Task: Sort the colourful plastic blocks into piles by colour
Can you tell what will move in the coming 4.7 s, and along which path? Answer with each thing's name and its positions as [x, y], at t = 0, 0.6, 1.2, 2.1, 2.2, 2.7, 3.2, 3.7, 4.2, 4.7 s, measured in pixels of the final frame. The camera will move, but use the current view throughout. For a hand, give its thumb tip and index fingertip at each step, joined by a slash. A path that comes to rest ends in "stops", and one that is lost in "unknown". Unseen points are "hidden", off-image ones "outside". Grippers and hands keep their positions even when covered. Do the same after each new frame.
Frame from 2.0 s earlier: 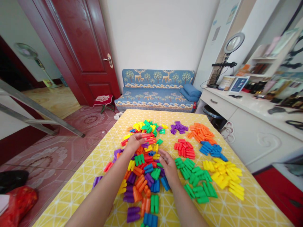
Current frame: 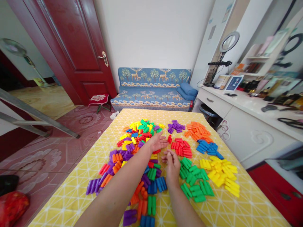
red block: hidden hidden [154, 155] [183, 149] [186, 146] [187, 147] [186, 149] [186, 149] hidden hidden
yellow block: [152, 149] [152, 149] [152, 149] [152, 149] [152, 149] [152, 149] [151, 149] [152, 149] [187, 150] [226, 163]
left hand: [163, 131]/[167, 138] [144, 140]/[143, 137] [152, 160]/[156, 150] [148, 158]/[153, 157] stops
right hand: [170, 153]/[167, 151] [169, 153]/[166, 151] [156, 159]/[156, 151] [181, 148]/[182, 143] [186, 146]/[186, 142] [188, 146]/[189, 142] [159, 154]/[151, 146] [155, 152]/[153, 150] [186, 153]/[187, 151] [223, 166]/[225, 168]

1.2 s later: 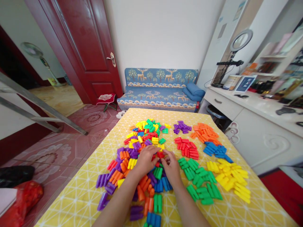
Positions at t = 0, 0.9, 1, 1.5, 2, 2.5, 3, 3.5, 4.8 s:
red block: [160, 154] [190, 149] [193, 147] [194, 148] [193, 150] [193, 150] hidden hidden hidden
yellow block: [161, 146] [161, 146] [161, 146] [161, 146] [159, 148] [160, 148] [197, 150] [236, 166] hidden
left hand: [158, 159]/[163, 150] [154, 157]/[159, 156] stops
right hand: [163, 158]/[162, 151] [188, 148]/[189, 144] [193, 147]/[193, 143] [195, 148]/[195, 144] [165, 154]/[157, 146] [161, 151]/[159, 149] [193, 154]/[194, 152] [233, 169]/[235, 172] [192, 163]/[188, 159]

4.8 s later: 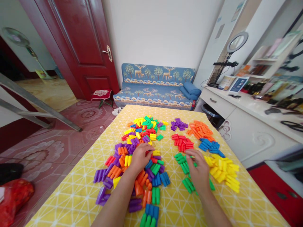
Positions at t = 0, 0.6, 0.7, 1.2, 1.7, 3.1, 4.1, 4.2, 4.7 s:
yellow block: [156, 153] [155, 154] [156, 153] [163, 148] hidden hidden hidden hidden hidden
yellow block: [153, 137] [153, 137] [153, 137] [153, 137] [153, 137] [153, 137] [153, 141] [155, 142] [200, 145]
right hand: [189, 157]/[185, 153] [153, 157]/[152, 152] [154, 154]/[154, 151] [161, 148]/[161, 146] unknown

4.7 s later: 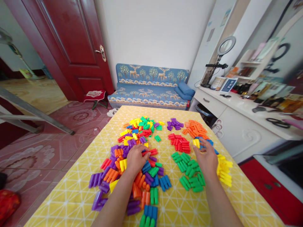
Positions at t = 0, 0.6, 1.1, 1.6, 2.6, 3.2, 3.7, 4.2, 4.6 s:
yellow block: [196, 143] [206, 152] [204, 157] [209, 159] hidden hidden hidden hidden hidden
green block: [158, 138] [158, 138] [158, 138] [158, 138] [158, 138] [157, 141] [167, 166] hidden hidden
green block: [153, 172] [153, 172] [153, 172] [153, 172] [153, 172] [153, 172] [153, 172] [153, 172] [150, 163]
right hand: [194, 146]/[199, 139] [207, 154]/[205, 149] [198, 155]/[198, 153] [207, 160]/[203, 157] [192, 155]/[185, 149] [160, 148]/[154, 145] [171, 166]/[163, 166] [156, 175]/[154, 164] [154, 164]/[151, 154]

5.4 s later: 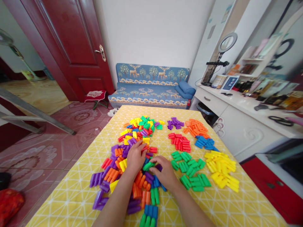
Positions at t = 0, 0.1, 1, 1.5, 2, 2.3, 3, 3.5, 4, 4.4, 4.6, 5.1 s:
green block: [149, 166] [155, 159] [178, 158] hidden hidden hidden hidden hidden hidden hidden hidden hidden
purple block: [159, 168] [159, 168] [159, 168] [155, 168] [171, 133] [178, 127] hidden hidden hidden hidden hidden hidden
purple block: hidden hidden hidden hidden hidden hidden hidden hidden hidden hidden [129, 150] [134, 142]
left hand: [145, 150]/[146, 144] [145, 150]/[147, 144] [144, 150]/[147, 146] [145, 150]/[148, 146] [145, 150]/[148, 147] [145, 150]/[148, 146] [145, 150]/[148, 147] [146, 151]/[149, 147] [142, 139]/[146, 137] [125, 153]/[134, 140] [124, 155]/[137, 140] [132, 146]/[139, 138]
right hand: [151, 168]/[150, 163] [159, 162]/[158, 156] [178, 160]/[174, 157] [160, 172]/[153, 166] [173, 137]/[172, 134] [179, 129]/[179, 130] [175, 130]/[174, 132] [155, 152]/[154, 147] [153, 156]/[152, 148] [154, 156]/[151, 150] stops

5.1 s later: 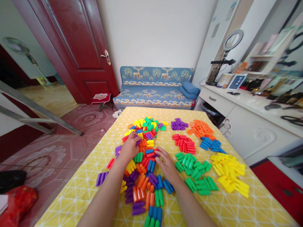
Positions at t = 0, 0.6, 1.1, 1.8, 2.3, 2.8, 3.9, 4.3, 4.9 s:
purple block: [138, 143] [154, 152] [156, 154] [159, 153] [179, 125] hidden hidden hidden hidden
purple block: hidden [149, 152] [149, 152] [141, 146] [141, 146] [142, 145] [146, 144] [180, 124] [182, 123]
purple block: hidden hidden [145, 153] [139, 148] [139, 148] [140, 148] [141, 147] stops
left hand: [136, 147]/[143, 139] [151, 155]/[155, 150] [152, 155]/[154, 151] [144, 149]/[144, 141] stops
right hand: [156, 158]/[154, 152] [155, 159]/[155, 149] [158, 157]/[156, 154] [161, 154]/[160, 150] [178, 123]/[181, 123] unknown

